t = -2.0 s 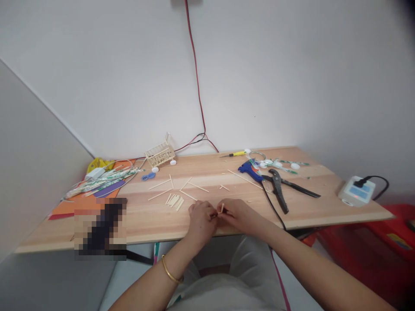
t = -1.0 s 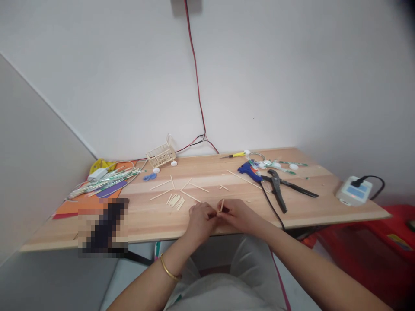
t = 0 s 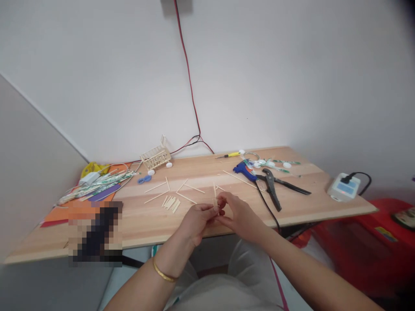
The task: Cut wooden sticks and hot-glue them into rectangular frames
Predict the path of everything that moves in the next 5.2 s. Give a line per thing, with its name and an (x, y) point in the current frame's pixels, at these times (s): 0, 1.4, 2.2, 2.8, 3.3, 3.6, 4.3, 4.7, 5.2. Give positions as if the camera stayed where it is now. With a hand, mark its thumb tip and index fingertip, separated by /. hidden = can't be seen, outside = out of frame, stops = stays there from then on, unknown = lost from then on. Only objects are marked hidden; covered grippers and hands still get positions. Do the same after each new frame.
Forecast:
black cutting pliers: (273, 183) (273, 183) (273, 183) (270, 181) (282, 176) (257, 202) (229, 210) (229, 209) (227, 207)
small bunch of wooden sticks: (215, 199) (223, 201) (218, 195) (210, 198) (205, 196) (210, 195) stops
left hand: (221, 209)/(223, 211) (226, 215)/(229, 217) (225, 206)/(226, 208) (216, 208)/(215, 213) (209, 202)/(211, 209) (209, 201)/(213, 205) (206, 205)/(213, 202) (206, 205)/(214, 201) (209, 201)/(212, 201)
right hand: (220, 217)/(218, 207) (219, 208)/(221, 212) (227, 216)/(225, 209) (254, 196)/(265, 177) (280, 189)/(284, 179) (261, 221)/(254, 197) (245, 234)/(232, 214) (245, 233)/(232, 219) (232, 223)/(232, 220)

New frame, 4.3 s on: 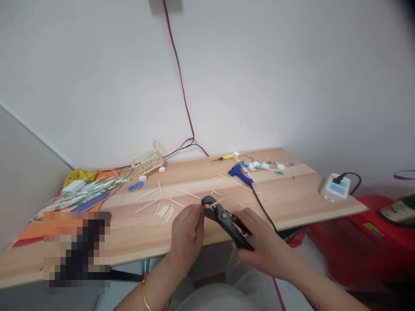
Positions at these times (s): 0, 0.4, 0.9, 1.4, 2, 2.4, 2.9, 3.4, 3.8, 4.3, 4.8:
black cutting pliers: (226, 221) (226, 220) (224, 217) (222, 215) (217, 215) (217, 214) (265, 176) (263, 184) stops
small bunch of wooden sticks: (206, 206) (205, 207) (207, 203) (209, 204) (209, 206) (207, 204) (192, 203) (196, 208) (187, 203) (208, 207) (209, 210)
short wooden stick offcut: hidden hidden hidden hidden hidden hidden (204, 168) (204, 168) (197, 174) (210, 203) hidden
left hand: (201, 214)/(209, 210) (202, 214)/(209, 209) (204, 209)/(208, 208) (207, 207)/(207, 216) (207, 207)/(207, 213) (205, 206)/(205, 212) (194, 204)/(196, 213) (197, 210)/(200, 215) (191, 205)/(195, 208) (211, 207)/(214, 209) (212, 212)/(215, 218)
right hand: (243, 245)/(228, 223) (243, 243)/(229, 228) (229, 232)/(229, 228) (223, 220)/(241, 240) (220, 215)/(238, 235) (219, 217)/(238, 234) (262, 185)/(276, 188) (223, 168)/(218, 166) (199, 176)/(199, 177) (207, 200)/(210, 200) (211, 213)/(209, 211)

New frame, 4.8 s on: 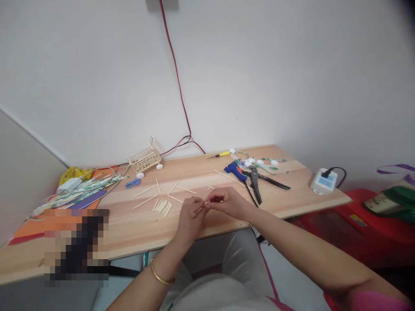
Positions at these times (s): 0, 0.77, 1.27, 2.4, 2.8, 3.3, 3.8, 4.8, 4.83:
black cutting pliers: (257, 180) (257, 180) (257, 180) (257, 180) (260, 177) (228, 199) (216, 212) stops
small bunch of wooden sticks: (206, 204) (209, 211) (209, 211) (204, 204) (197, 205) (195, 202) (194, 208) stops
left hand: (209, 205)/(211, 211) (210, 216)/(209, 219) (208, 215)/(208, 220) (209, 208)/(209, 211) (202, 207)/(203, 207) (197, 205)/(201, 208) (194, 209)/(201, 203) (196, 212)/(203, 207) (196, 212)/(203, 208)
right hand: (207, 206)/(206, 205) (211, 215)/(209, 214) (209, 215)/(210, 215) (254, 191)/(266, 174) (263, 185)/(267, 179) (237, 217)/(231, 198) (226, 234)/(224, 212) (227, 233)/(225, 217) (227, 233)/(226, 217)

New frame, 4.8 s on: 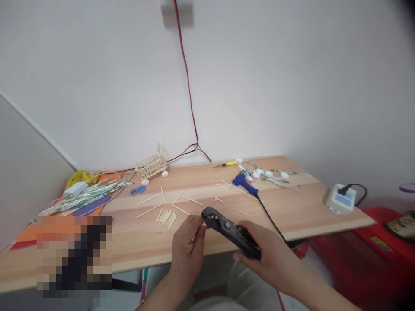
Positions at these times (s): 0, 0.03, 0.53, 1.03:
black cutting pliers: (230, 231) (230, 231) (227, 228) (234, 216)
small bunch of wooden sticks: (205, 223) (205, 223) (207, 219) (209, 213)
left hand: (204, 227)/(212, 223) (204, 228)/(212, 223) (207, 222)/(212, 225) (210, 215)/(213, 221)
right hand: (238, 253)/(235, 235) (238, 254)/(236, 235) (233, 244)/(240, 247) (237, 227)/(245, 234)

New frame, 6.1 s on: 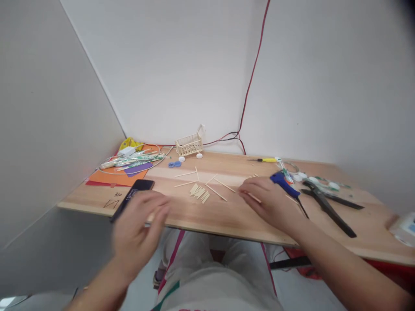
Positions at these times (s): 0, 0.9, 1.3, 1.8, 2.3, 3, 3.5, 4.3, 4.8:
glued three-stick wooden frame: (189, 177) (189, 177) (189, 176) (184, 175) (184, 175) (179, 172) (177, 173) (176, 176) (174, 176)
right hand: (243, 191)/(238, 191) (233, 175)/(230, 178) (211, 172)/(211, 175) (194, 171)/(194, 172) (189, 170)/(189, 170) (180, 166)/(183, 168) (181, 171)/(184, 171) (221, 166)/(219, 166) (237, 186)/(235, 187)

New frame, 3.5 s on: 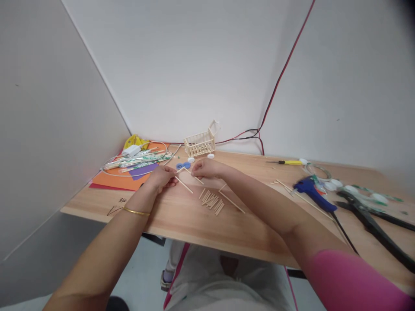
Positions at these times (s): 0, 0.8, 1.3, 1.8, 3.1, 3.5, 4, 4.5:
short wooden stick: hidden (201, 191) (201, 191) (201, 191) (201, 191) (202, 190) (225, 186) (225, 186)
left hand: (180, 174)/(178, 174) (183, 174)/(176, 176) (232, 207)/(232, 206) (236, 207)/(238, 208) (190, 195)/(194, 193) (200, 192)/(197, 195) (224, 186)/(223, 190) (224, 184)/(223, 190)
right hand: (191, 176)/(194, 176) (240, 173)/(236, 172) (259, 197)/(255, 198) (252, 199)/(250, 199) (203, 183)/(203, 184) (227, 180)/(226, 181) (243, 183)/(240, 183) (233, 185)/(232, 188)

